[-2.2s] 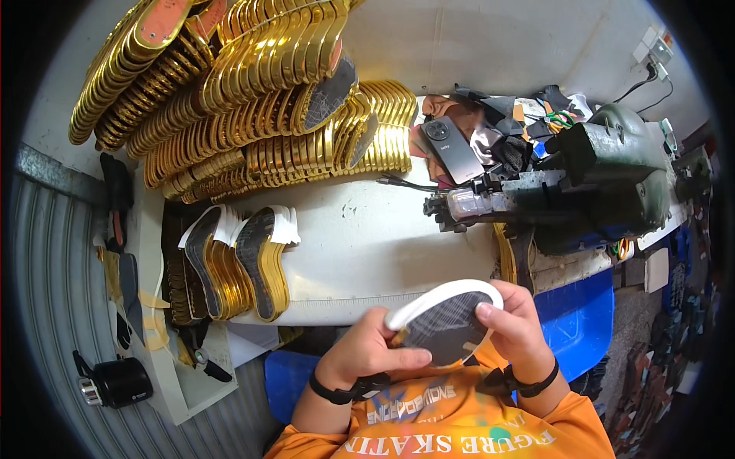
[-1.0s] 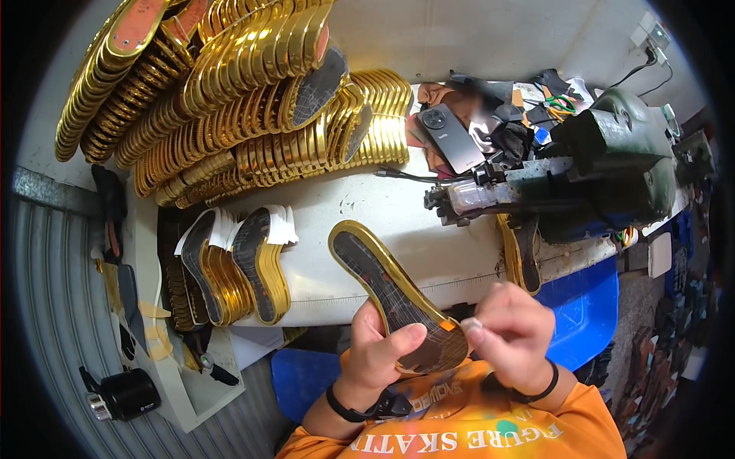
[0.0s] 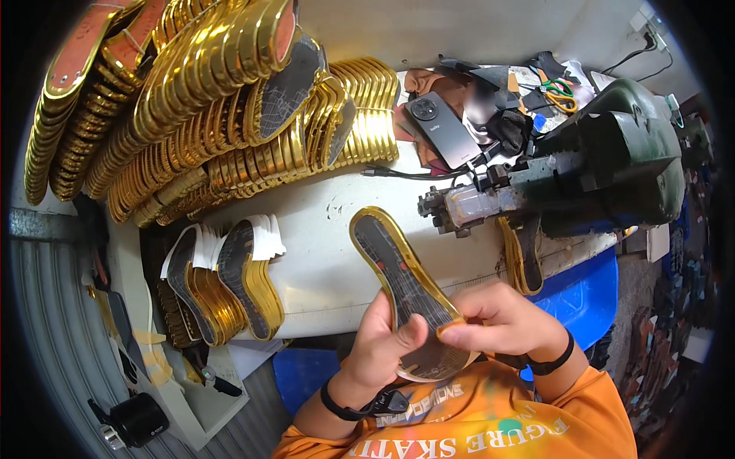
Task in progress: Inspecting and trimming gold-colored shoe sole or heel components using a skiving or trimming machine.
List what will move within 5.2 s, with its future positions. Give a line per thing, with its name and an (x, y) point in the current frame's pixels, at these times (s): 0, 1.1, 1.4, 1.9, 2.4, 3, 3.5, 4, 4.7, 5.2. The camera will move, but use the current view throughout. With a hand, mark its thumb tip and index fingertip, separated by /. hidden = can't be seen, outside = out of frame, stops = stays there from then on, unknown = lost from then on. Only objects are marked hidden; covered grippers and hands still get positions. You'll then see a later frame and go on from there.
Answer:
gold-edged gray shoe insole: (410, 293) (450, 224) (452, 225) (445, 219) (440, 209) (435, 214) (455, 238) (458, 222) (433, 314) (427, 337)
left hand: (417, 316)/(423, 276) (468, 224)/(491, 167) (470, 223)/(487, 169) (465, 215)/(463, 170) (444, 185)/(436, 162) (427, 192)/(410, 188) (452, 239)/(428, 265) (455, 220)/(451, 251) (454, 336)/(460, 290) (444, 349)/(453, 313)
right hand: (447, 331)/(460, 339) (477, 283)/(461, 270) (469, 297)/(456, 288) (471, 282)/(459, 275) (466, 247)/(465, 264) (472, 225)/(463, 251) (485, 249)/(490, 263) (496, 227)/(501, 214) (487, 309)/(489, 297) (467, 347)/(465, 331)

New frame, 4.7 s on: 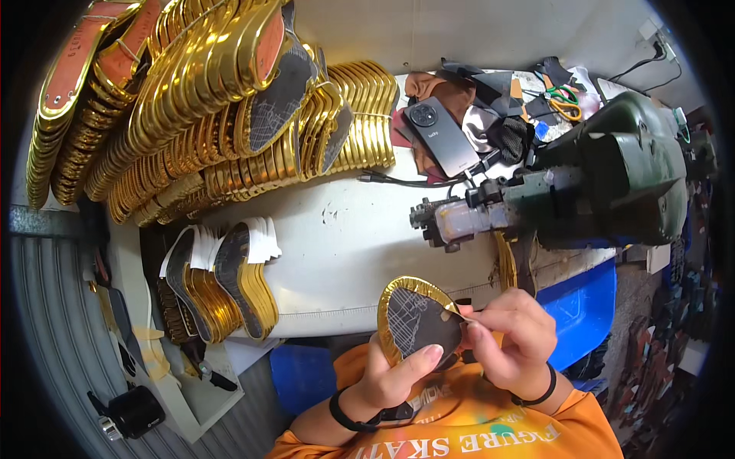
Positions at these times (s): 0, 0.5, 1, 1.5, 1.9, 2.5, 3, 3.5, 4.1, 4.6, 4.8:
gold-edged gray shoe insole: (418, 327) (413, 347) (418, 351) (421, 356) (425, 340) (442, 332) (434, 339) (430, 330) (427, 339) (422, 344) (449, 311)
left hand: (437, 351)/(447, 304) (428, 360)/(439, 326) (443, 370)/(439, 350) (444, 376)/(441, 350) (446, 357)/(444, 335) (423, 344)/(441, 325) (427, 369)/(401, 296) (412, 345)/(414, 301) (365, 328)/(353, 302) (357, 307)/(350, 274) (335, 305)/(321, 274)
right hand: (471, 325)/(474, 315) (452, 359)/(450, 344) (457, 341)/(446, 358) (451, 349)/(450, 368) (454, 330)/(449, 345) (465, 325)/(447, 321) (437, 364)/(447, 350) (427, 354)/(433, 338) (439, 393)/(426, 340) (425, 391)/(438, 326) (464, 349)/(480, 297)

